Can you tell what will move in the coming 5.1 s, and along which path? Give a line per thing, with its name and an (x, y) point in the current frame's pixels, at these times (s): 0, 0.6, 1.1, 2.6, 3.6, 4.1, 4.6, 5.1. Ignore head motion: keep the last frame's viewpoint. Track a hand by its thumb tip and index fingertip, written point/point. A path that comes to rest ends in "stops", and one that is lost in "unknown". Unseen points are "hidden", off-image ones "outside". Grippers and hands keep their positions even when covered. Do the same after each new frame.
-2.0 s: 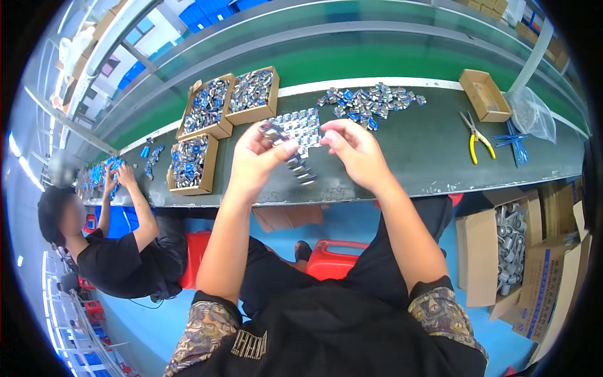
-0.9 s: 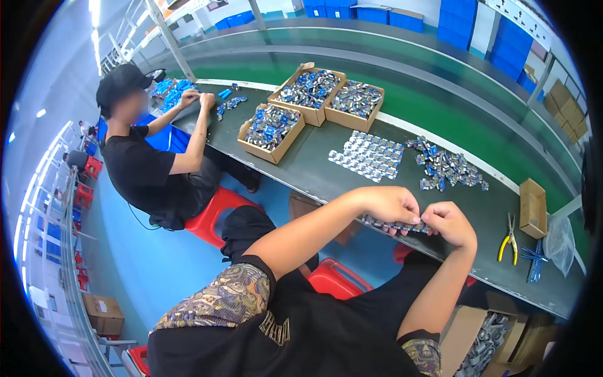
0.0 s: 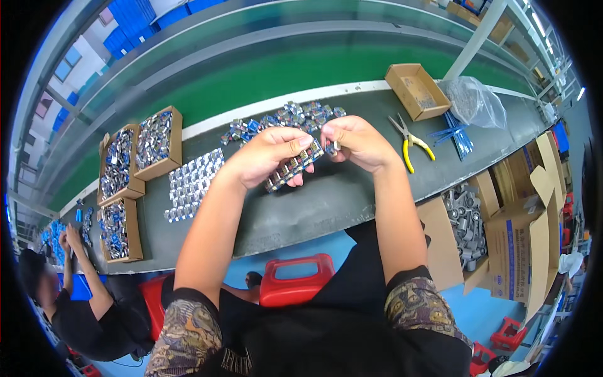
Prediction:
strip of blue and silver connectors: (294, 166) (302, 164) (311, 171) (309, 183) (316, 184) (291, 138) (318, 185) (286, 136)
left hand: (306, 137)/(312, 148) (315, 143)/(320, 148) (319, 158)/(321, 161) (317, 167)/(313, 174) (318, 172)/(317, 174) (287, 118)/(296, 124) (316, 170)/(315, 174) (280, 123)/(288, 129)
right hand: (326, 123)/(325, 140) (349, 119)/(347, 116) (335, 141)/(336, 150) (324, 168)/(323, 180) (325, 172)/(326, 180) (333, 146)/(327, 142) (320, 172)/(324, 182) (316, 157)/(315, 167)

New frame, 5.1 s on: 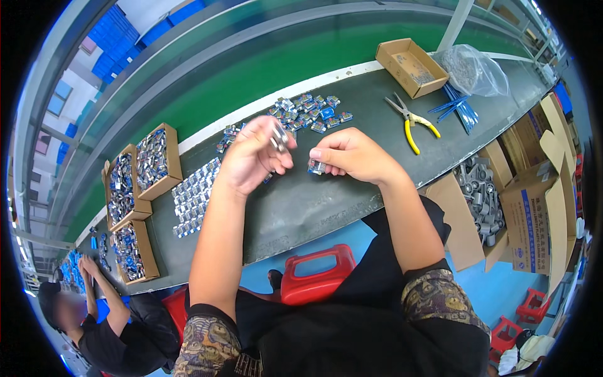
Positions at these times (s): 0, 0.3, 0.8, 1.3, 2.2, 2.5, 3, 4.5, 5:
strip of blue and silver connectors: (278, 137) (295, 126) (312, 178) (305, 162) hidden hidden hidden hidden hidden
strip of blue and silver connectors: (189, 226) (189, 226) (189, 226) (189, 226) (189, 226) (189, 226) (208, 239) (273, 260) (254, 246)
left hand: (269, 125)/(280, 129) (276, 117)/(288, 118) (306, 161)/(309, 163) (303, 147)/(307, 152) (220, 198)/(212, 186) (215, 224)/(205, 211) (217, 231)/(209, 222) (276, 225)/(278, 227) (261, 217)/(267, 217)
right hand: (314, 153)/(314, 163) (317, 139)/(314, 131) (316, 166)/(317, 175) (321, 152)/(319, 161) (284, 159)/(282, 151) (236, 195)/(237, 192) (237, 213)/(238, 204) (285, 227)/(289, 226) (284, 162)/(285, 163)

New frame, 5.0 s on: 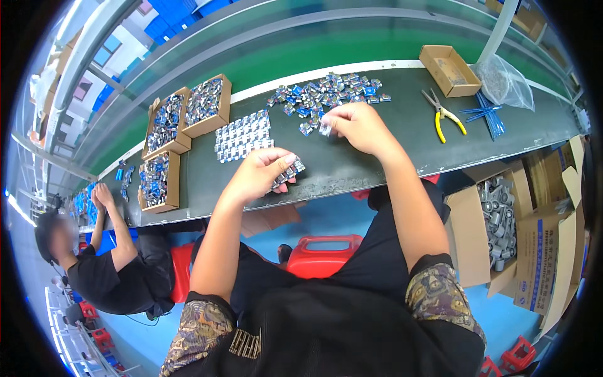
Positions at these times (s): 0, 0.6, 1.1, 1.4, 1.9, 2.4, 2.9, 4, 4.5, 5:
strip of blue and silver connectors: (285, 173) (288, 189) (285, 190) (293, 187) (298, 197) (279, 180) (297, 186) (300, 192) (292, 205) (294, 184)
left hand: (295, 162)/(300, 166) (298, 174)/(298, 177) (280, 168)/(287, 173) (292, 171)/(299, 169) (295, 185)/(296, 189) (279, 166)/(287, 172) (292, 177)/(294, 180) (299, 183)/(304, 179) (285, 192)/(288, 198) (284, 171)/(296, 177)
right hand: (327, 120)/(326, 123) (306, 174)/(313, 172) (295, 161)/(297, 171) (345, 97)/(349, 94) (295, 189)/(309, 187) (305, 146)/(309, 151) (296, 168)/(307, 171) (346, 107)/(351, 109) (290, 199)/(302, 203) (356, 113)/(359, 114)

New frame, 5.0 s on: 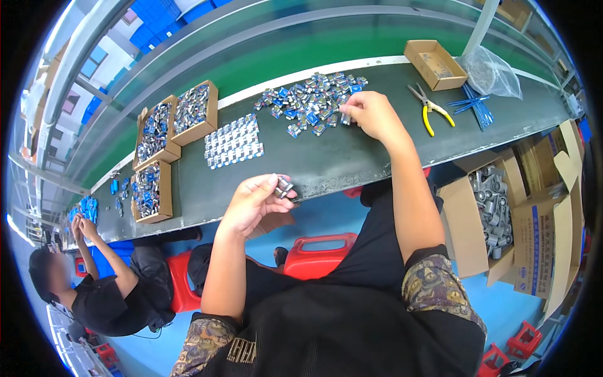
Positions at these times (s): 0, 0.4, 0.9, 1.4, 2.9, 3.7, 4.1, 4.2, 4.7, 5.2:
strip of blue and silver connectors: (283, 188) (296, 188) (290, 199) (301, 173) hidden hidden hidden hidden hidden hidden
strip of blue and silver connectors: (236, 156) (236, 156) (236, 156) (236, 156) (214, 178) (233, 192) (242, 207) (237, 209) (237, 208) (275, 185)
left hand: (272, 176)/(284, 180) (283, 179)/(286, 186) (277, 187)/(282, 191) (296, 162)/(301, 166) (215, 165)/(212, 157) (225, 187)/(225, 179) (241, 197)/(244, 200) (238, 196)/(241, 199) (236, 184)/(243, 189) (275, 174)/(280, 174)
right hand: (340, 113)/(343, 113) (296, 168)/(305, 168) (283, 194)/(295, 196) (348, 108)/(350, 116) (244, 153)/(248, 150) (243, 181)/(256, 182) (242, 196)/(256, 197) (241, 195)/(252, 199) (246, 177)/(255, 187) (327, 78)/(336, 80)

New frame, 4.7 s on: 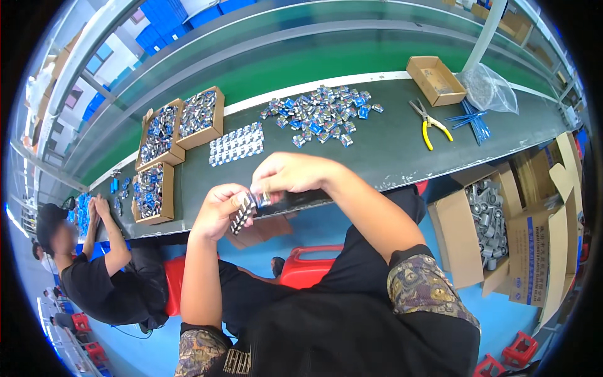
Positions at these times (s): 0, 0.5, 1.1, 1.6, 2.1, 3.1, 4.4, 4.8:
strip of blue and silver connectors: (242, 214) (280, 192) (274, 202) (288, 194) (288, 206) (300, 195) (311, 200) (302, 202)
left hand: (242, 190)/(248, 196) (279, 182)/(284, 183) (275, 185)/(278, 192) (286, 182)/(292, 180) (285, 195)/(286, 198) (297, 182)/(298, 186) (306, 189)/(307, 191) (293, 190)/(301, 193)
right hand: (253, 184)/(261, 194) (334, 91)/(341, 93) (284, 188)/(288, 196) (350, 96)/(356, 96) (291, 199)/(301, 201) (307, 180)/(314, 181) (309, 190)/(317, 190) (310, 192)/(315, 199)

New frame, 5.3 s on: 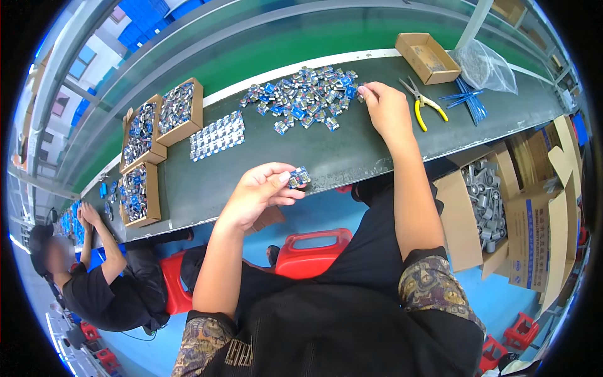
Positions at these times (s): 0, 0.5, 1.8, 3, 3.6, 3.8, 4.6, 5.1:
strip of blue and silver connectors: (298, 178) (294, 190) hidden hidden hidden hidden hidden hidden
strip of blue and silver connectors: (218, 146) (218, 146) (218, 146) (199, 174) (190, 222) (187, 220) (238, 242) (273, 247)
strip of blue and silver connectors: (217, 136) (217, 136) (217, 136) (206, 159) (211, 158) stops
left hand: (286, 170)/(294, 170) (284, 180)/(287, 183) (229, 154)/(222, 142) (205, 188)/(191, 185) (206, 198)/(215, 191) (215, 185)/(232, 173) (262, 234)/(267, 237) (278, 243)/(279, 246)
right hand: (362, 90)/(367, 90) (286, 181)/(301, 184) (284, 107)/(287, 105) (234, 150)/(242, 136) (263, 240)/(255, 222) (274, 230)/(272, 220) (266, 230)/(272, 235) (283, 246)/(291, 246)

